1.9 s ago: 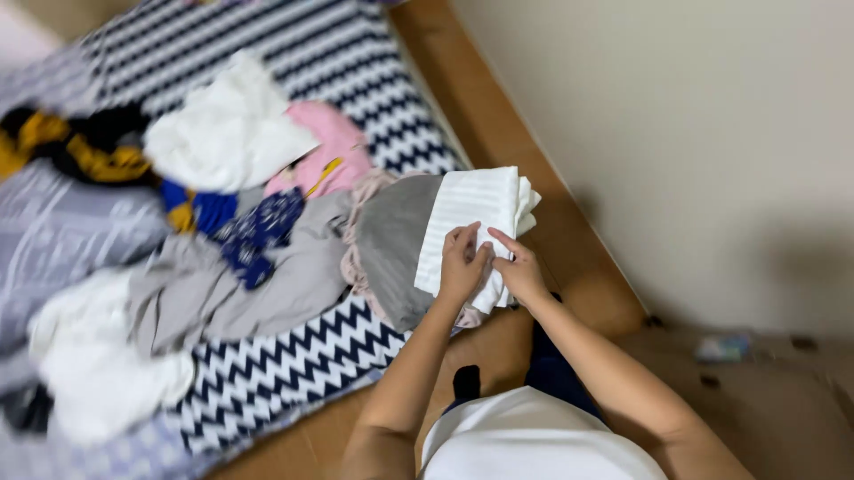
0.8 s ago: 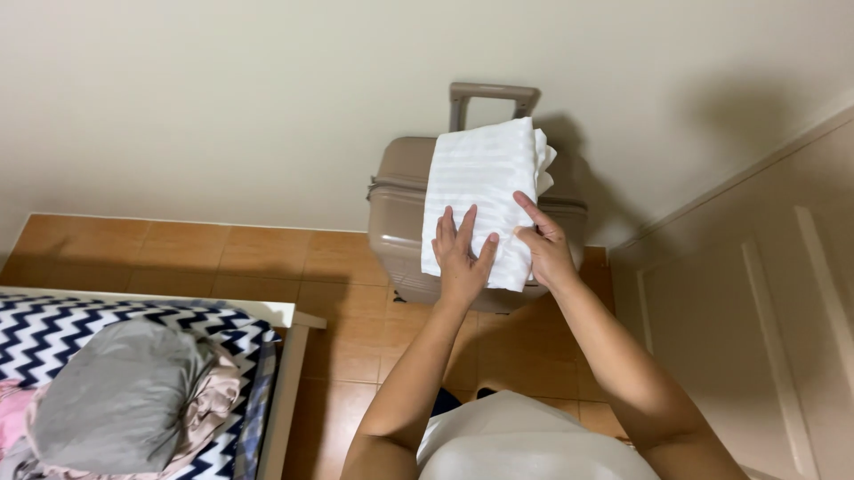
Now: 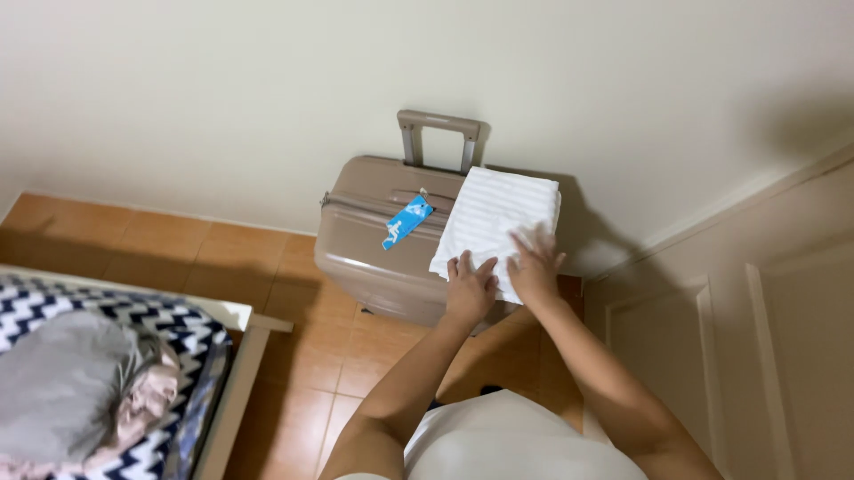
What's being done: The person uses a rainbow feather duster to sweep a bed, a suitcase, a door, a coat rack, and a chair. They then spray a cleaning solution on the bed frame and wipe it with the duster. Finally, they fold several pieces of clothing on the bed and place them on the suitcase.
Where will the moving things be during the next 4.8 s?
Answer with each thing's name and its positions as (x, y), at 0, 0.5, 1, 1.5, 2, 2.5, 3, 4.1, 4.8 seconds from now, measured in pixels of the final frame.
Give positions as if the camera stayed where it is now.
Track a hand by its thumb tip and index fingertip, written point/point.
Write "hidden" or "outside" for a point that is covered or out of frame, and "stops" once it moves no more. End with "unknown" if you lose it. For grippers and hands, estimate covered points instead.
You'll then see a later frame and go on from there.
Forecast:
folded white striped cloth: (499, 227) (490, 244) (438, 332) hidden hidden hidden hidden hidden hidden
gray striped sheet bundle: (60, 387) (60, 387) (60, 387) (60, 387) (60, 387) (70, 369) outside outside outside
left hand: (494, 281)/(495, 261) (440, 300)/(441, 288) (212, 453)/(213, 439) outside (35, 443)/(44, 436) (56, 405)/(54, 431) outside outside outside
right hand: (508, 261)/(511, 234) (456, 280)/(442, 267) (259, 406)/(238, 383) (115, 467)/(116, 440) (109, 374)/(127, 353) (77, 368)/(117, 333) outside/(9, 409) outside (96, 353)/(103, 338)

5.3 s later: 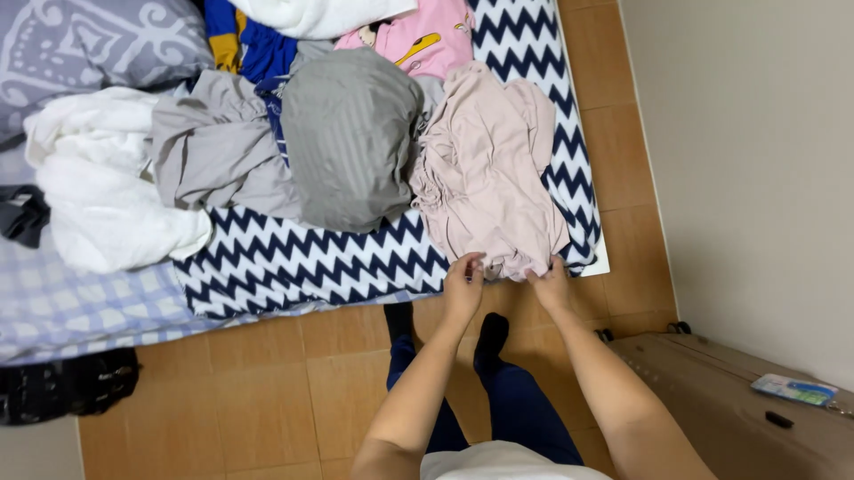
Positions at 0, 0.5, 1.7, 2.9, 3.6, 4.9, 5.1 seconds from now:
pale pink fitted sheet: (491, 173) (467, 169) (455, 129) (471, 109) (465, 111) (457, 123) (461, 131)
left hand: (477, 267)/(476, 254) (474, 271)/(450, 235) (441, 130)/(437, 127) (417, 74)/(420, 70) (433, 137)/(421, 140) (468, 124)/(428, 99) (470, 127)/(428, 105)
right hand: (526, 269)/(543, 254) (468, 246)/(475, 225) (482, 102)/(495, 108) (529, 49)/(522, 73) (493, 109)/(508, 104) (456, 110)/(458, 84) (451, 92)/(460, 67)

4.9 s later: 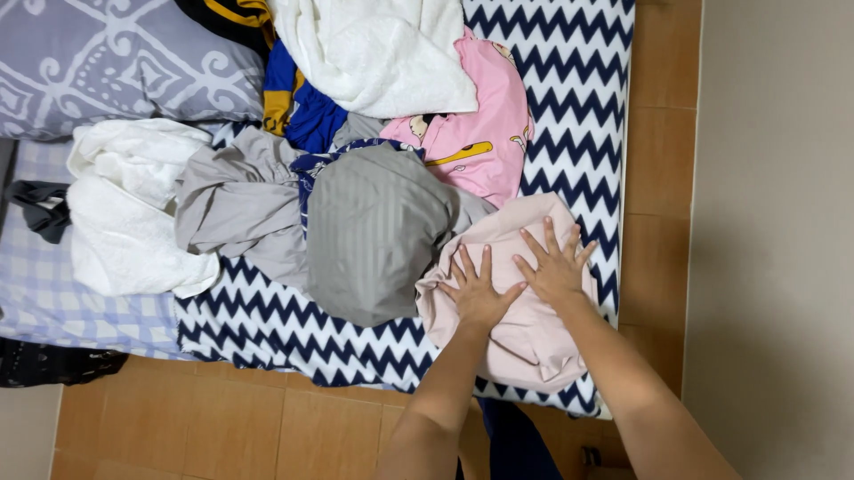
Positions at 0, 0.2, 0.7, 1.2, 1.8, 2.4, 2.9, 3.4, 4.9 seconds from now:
pale pink fitted sheet: (514, 291) (515, 295) (525, 294) (530, 304) (530, 309) (535, 291) (534, 337) (510, 408) (530, 399)
left hand: (525, 289)/(487, 247) (525, 282)/(485, 243) (518, 297)/(497, 255) (516, 394)/(510, 385) (523, 320)/(475, 288) (530, 301)/(470, 269) (511, 344)/(465, 290) (490, 379)/(485, 352) (491, 412)/(441, 368)
right hand: (515, 263)/(522, 234) (512, 239)/(527, 211) (539, 293)/(542, 265) (562, 357)/(580, 326) (527, 302)/(557, 270) (560, 265)/(557, 253) (582, 325)/(571, 299) (526, 398)/(543, 372) (491, 385)/(490, 337)

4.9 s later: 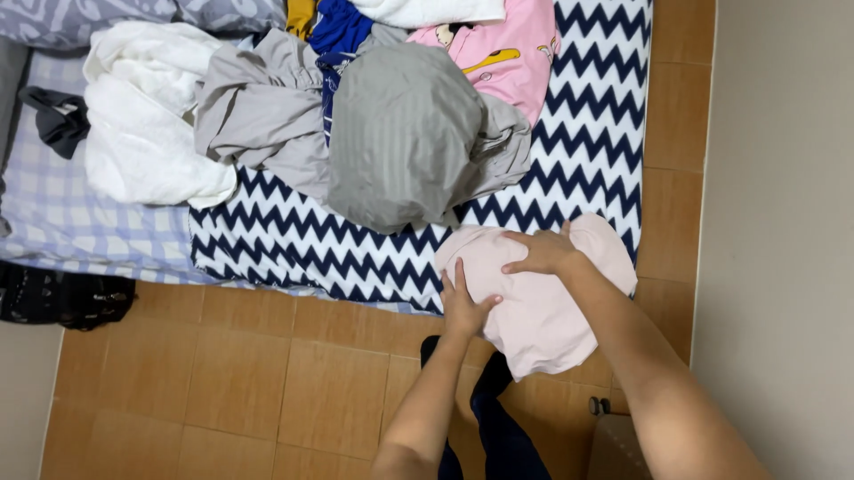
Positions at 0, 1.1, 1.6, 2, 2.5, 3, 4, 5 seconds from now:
pale pink fitted sheet: (540, 291) (545, 250) (547, 282) (610, 387) outside outside outside hidden
left hand: (502, 301)/(455, 259) (527, 267)/(499, 241) (529, 237)/(523, 234) (605, 320)/(589, 277) outside outside outside (399, 344)/(401, 317)
right hand: (504, 274)/(505, 236) (585, 223)/(611, 194) (555, 273)/(593, 252) (638, 388)/(692, 389) outside outside outside (459, 339)/(492, 310)

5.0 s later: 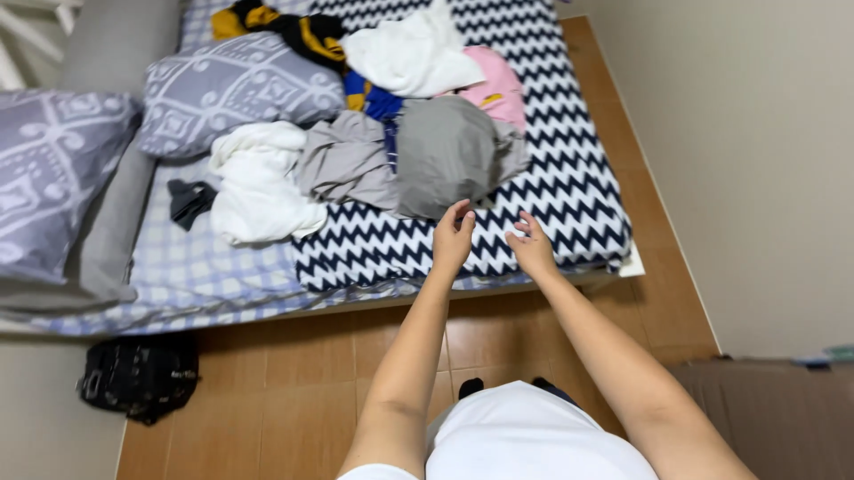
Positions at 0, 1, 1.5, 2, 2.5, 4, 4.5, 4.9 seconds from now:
gray striped sheet bundle: (446, 155) (424, 143) (427, 142) (513, 153) (644, 281) outside outside outside
left hand: (472, 213)/(467, 201) (417, 167)/(397, 188) (411, 146)/(386, 165) (493, 151)/(470, 121) (620, 259)/(653, 239) outside outside (837, 448)/outside
right hand: (506, 233)/(522, 211) (406, 127)/(402, 104) (420, 130)/(430, 114) (533, 153)/(576, 142) (680, 305)/(731, 326) outside outside outside

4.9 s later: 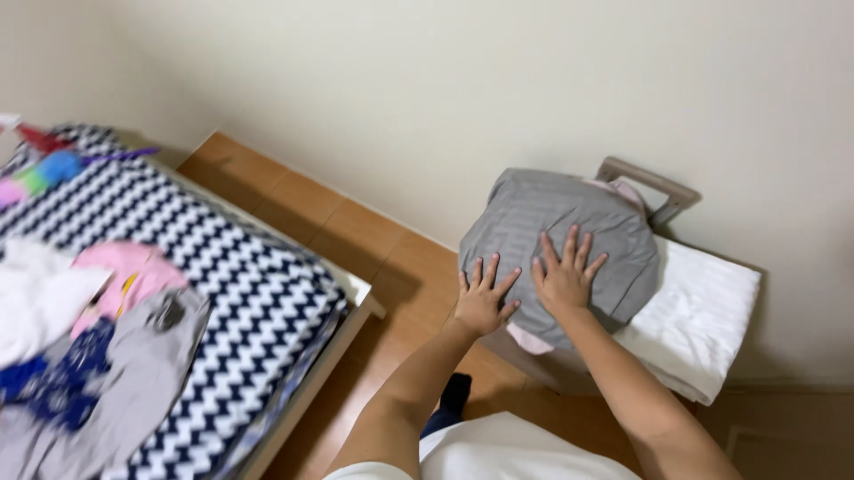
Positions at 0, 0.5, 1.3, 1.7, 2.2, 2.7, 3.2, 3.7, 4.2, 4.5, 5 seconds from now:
left hand: (518, 305)/(518, 269) (428, 337)/(419, 317) outside outside outside outside outside outside outside outside outside
right hand: (535, 262)/(544, 233) (429, 348)/(419, 320) outside outside outside outside outside outside outside outside outside

